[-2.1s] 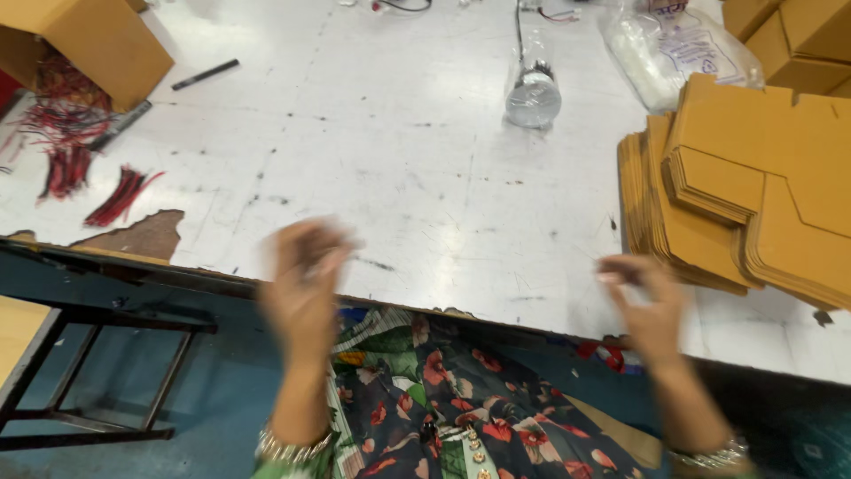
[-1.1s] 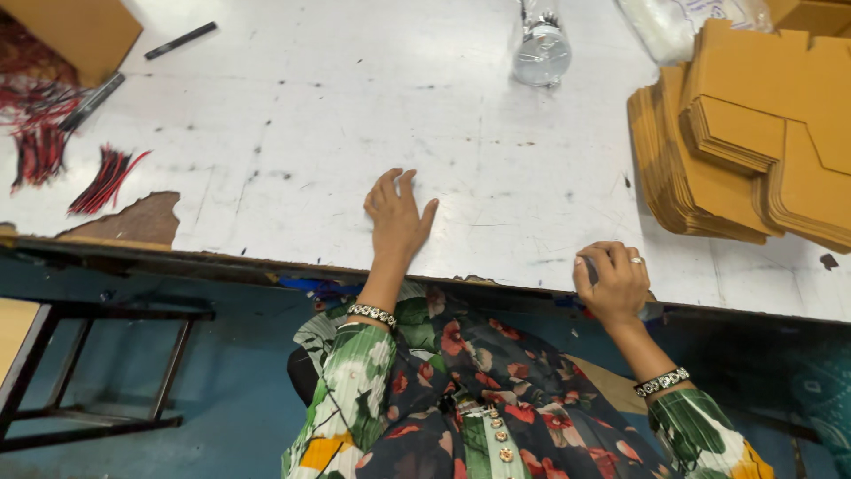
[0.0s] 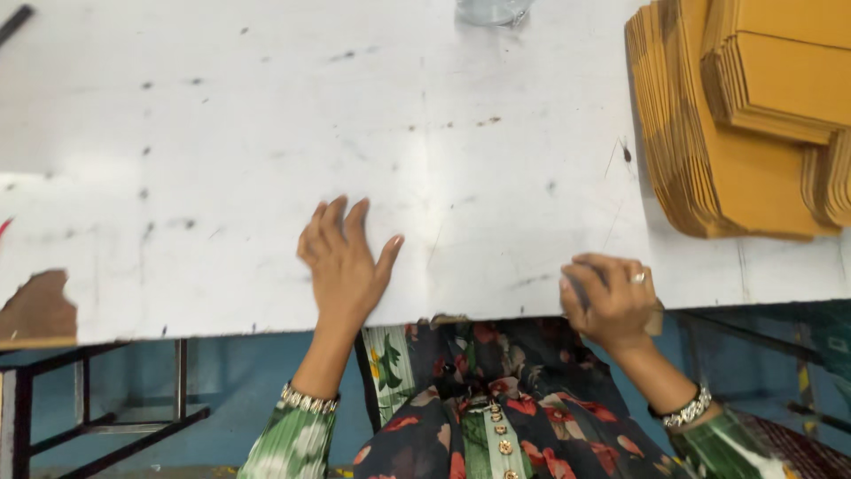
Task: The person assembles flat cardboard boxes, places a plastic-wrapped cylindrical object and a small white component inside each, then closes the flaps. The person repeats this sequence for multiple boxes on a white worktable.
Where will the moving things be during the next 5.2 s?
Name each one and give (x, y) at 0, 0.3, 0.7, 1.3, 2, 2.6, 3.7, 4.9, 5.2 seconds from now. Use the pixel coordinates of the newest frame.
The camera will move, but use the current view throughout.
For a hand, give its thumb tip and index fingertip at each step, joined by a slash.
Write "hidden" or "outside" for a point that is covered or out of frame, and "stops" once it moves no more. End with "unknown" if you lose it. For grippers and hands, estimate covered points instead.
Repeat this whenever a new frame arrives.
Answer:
brown cardboard folding box: (798, 53) (798, 53) (798, 53) (798, 53) outside (825, 55) (557, 118) (472, 172) (467, 187)
stack of flat cardboard box blanks: (751, 120) (751, 120) (751, 120) (751, 120) (838, 92) (809, 120) (839, 107) stops
left hand: (399, 242)/(361, 207) (394, 233)/(351, 198) (396, 230)/(356, 188) (384, 222)/(347, 183) (627, 171)/(616, 121) (756, 87)/(727, 58) (449, 297)/(444, 272) (379, 255)/(378, 242) (404, 237)/(376, 204)
right hand: (567, 277)/(570, 270) (559, 279)/(561, 266) (562, 279)/(567, 271) (567, 272)/(567, 266) outside outside (567, 258)/(555, 232) (534, 247)/(548, 199) (543, 261)/(544, 215)

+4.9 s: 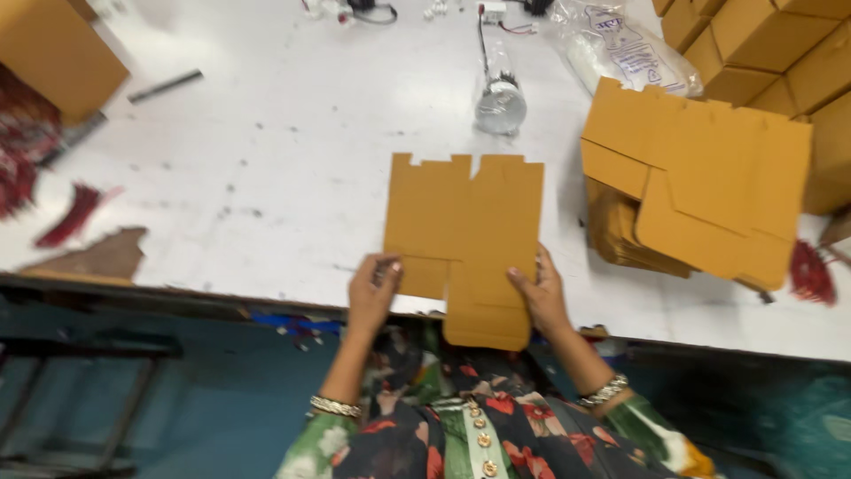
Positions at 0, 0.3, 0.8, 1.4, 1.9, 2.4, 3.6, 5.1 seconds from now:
brown cardboard folding box: (468, 237) (471, 247) (467, 263) (448, 291) (458, 315) (469, 323) (469, 333) (459, 347)
left hand: (395, 267)/(395, 261) (417, 247)/(401, 224) (441, 218)/(416, 191) (424, 250)/(390, 245) (462, 308)/(434, 293) (484, 344)/(473, 321) (464, 359)/(462, 308) (395, 295)/(424, 280)
right hand: (510, 270)/(520, 239) (515, 277)/(517, 250) (521, 286)/(514, 259) (514, 290)/(510, 264) (514, 306)/(522, 271) (499, 315)/(486, 279) (513, 308)/(503, 275) (506, 331)/(487, 288)

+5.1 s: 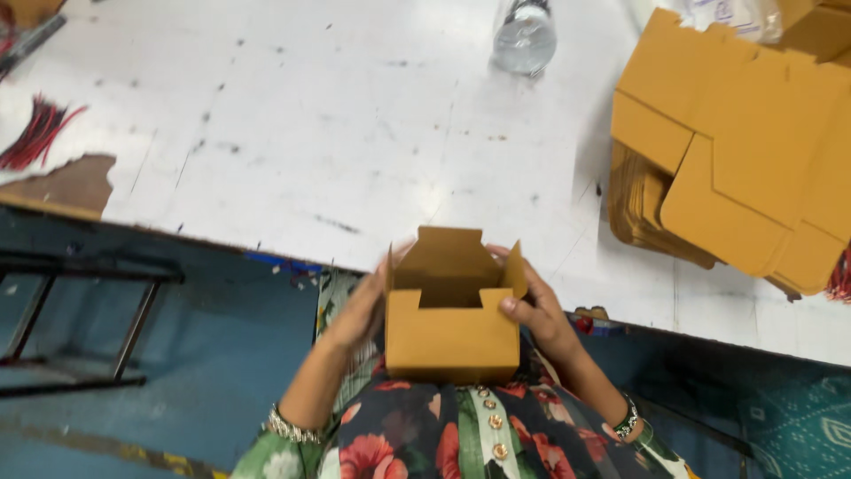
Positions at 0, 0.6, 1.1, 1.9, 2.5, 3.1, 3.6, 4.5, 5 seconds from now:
brown cardboard folding box: (452, 313) (452, 293) (459, 244) (530, 184) (608, 199) (506, 253) (357, 355) (390, 337) (416, 329)
left hand: (385, 252)/(421, 233) (416, 303)/(408, 225) (428, 211)/(400, 153) (487, 178)/(479, 110) (524, 259)/(541, 174) (456, 248)/(423, 170) (312, 390)/(256, 292) (370, 323)/(361, 288) (403, 318)/(378, 259)
right hand: (506, 301)/(491, 248) (490, 301)/(492, 232) (508, 222)/(494, 167) (574, 159)/(541, 123) (692, 191)/(718, 106) (573, 258)/(606, 190) (413, 331)/(396, 238) (428, 302)/(429, 246) (495, 287)/(449, 252)

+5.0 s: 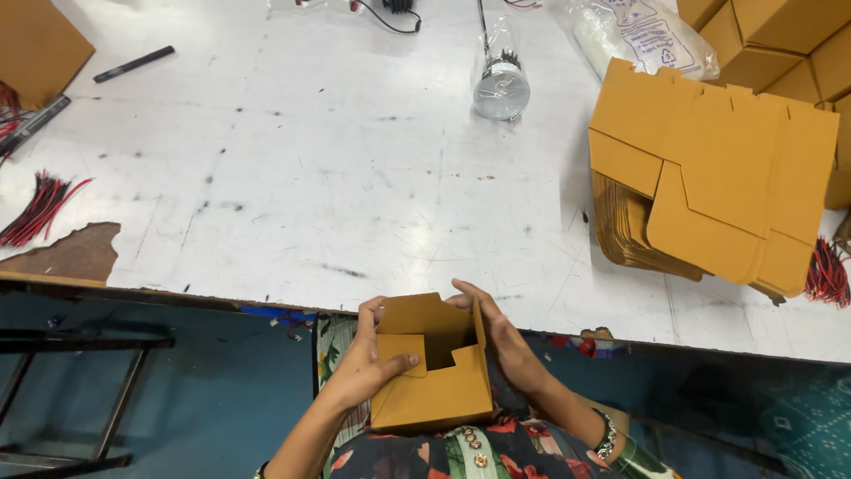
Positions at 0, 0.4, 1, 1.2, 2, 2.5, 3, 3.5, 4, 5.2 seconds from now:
brown cardboard folding box: (429, 366) (436, 352) (451, 351) (454, 352) (446, 356) (451, 371) (456, 352) (451, 355) (390, 267) (389, 175)
left hand: (416, 356)/(386, 301) (425, 337)/(396, 292) (432, 298)/(422, 302) (423, 323)/(439, 302) (441, 379)/(439, 318) (440, 388)/(431, 340) (453, 403)/(437, 315) (448, 443)/(428, 332) (255, 304)/(293, 257) (356, 252)/(318, 219)
right hand: (503, 315)/(454, 287) (482, 310)/(445, 289) (453, 342)/(455, 295) (451, 349)/(448, 302) (461, 378)/(447, 320) (463, 385)/(456, 334) (488, 358)/(472, 319) (494, 371)/(473, 323) (548, 308)/(523, 272) unknown

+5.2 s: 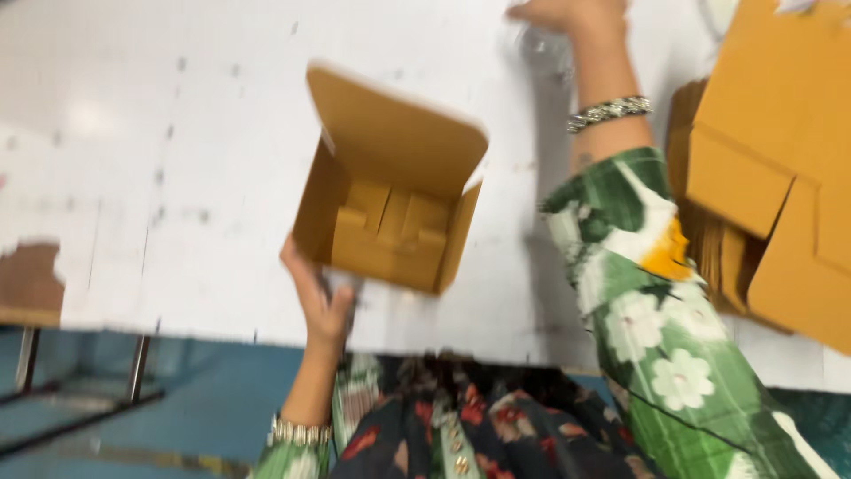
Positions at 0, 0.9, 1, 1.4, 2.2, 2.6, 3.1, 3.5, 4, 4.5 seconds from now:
brown cardboard folding box: (388, 200) (377, 221) (370, 239) (395, 248) (453, 296) (464, 302) (451, 428) (451, 428) (451, 428) (436, 442)
plastic-wrapped cylindrical LED light: hidden (561, 126) (565, 151) (600, 254) (434, 287) (447, 345) (437, 446) (454, 306) (444, 343) (429, 397)
small white LED driver with wires: hidden outside (527, 43) (465, 220) (500, 362) (504, 337) (509, 310) (517, 317) (601, 421) (483, 342)
left hand: (346, 289)/(299, 224) (331, 254)/(321, 207) (328, 256)/(309, 207) (331, 197)/(319, 185) (432, 288)/(380, 219) (426, 287)/(378, 218) (518, 323)/(516, 282) (456, 206)/(468, 182) (458, 256)/(485, 205) (436, 313)/(444, 260)

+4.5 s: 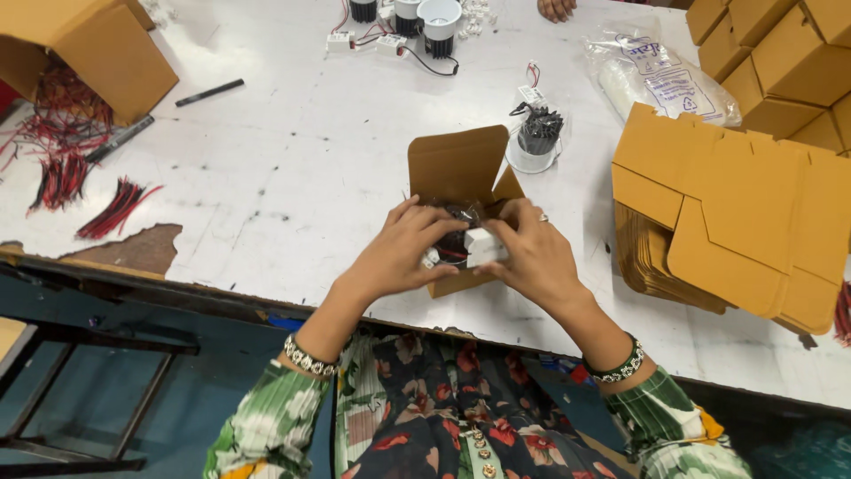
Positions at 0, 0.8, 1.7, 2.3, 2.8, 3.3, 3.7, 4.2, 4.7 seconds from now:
brown cardboard folding box: (461, 213) (457, 207) (462, 200) (468, 194) (459, 199) (457, 210) (461, 221) (462, 224) (464, 232)
plastic-wrapped cylindrical LED light: (455, 233) (450, 220) (459, 218) (459, 218) (459, 218) (459, 218) (459, 218) (433, 249) (445, 257)
left hand: (451, 268)/(457, 225) (449, 258)/(456, 240) (444, 254)/(439, 245) (443, 243)/(444, 223) (424, 219)/(388, 191) (449, 222)/(408, 200) (437, 229)/(396, 196) (410, 231)/(381, 203) (400, 249)/(380, 225)
right hand: (481, 268)/(485, 220) (493, 245)/(488, 231) (453, 291)/(457, 260) (448, 268)/(444, 260) (441, 253)/(439, 248) (540, 183)/(534, 185) (513, 202)/(491, 193) (448, 259)/(439, 232) (466, 266)/(441, 234)

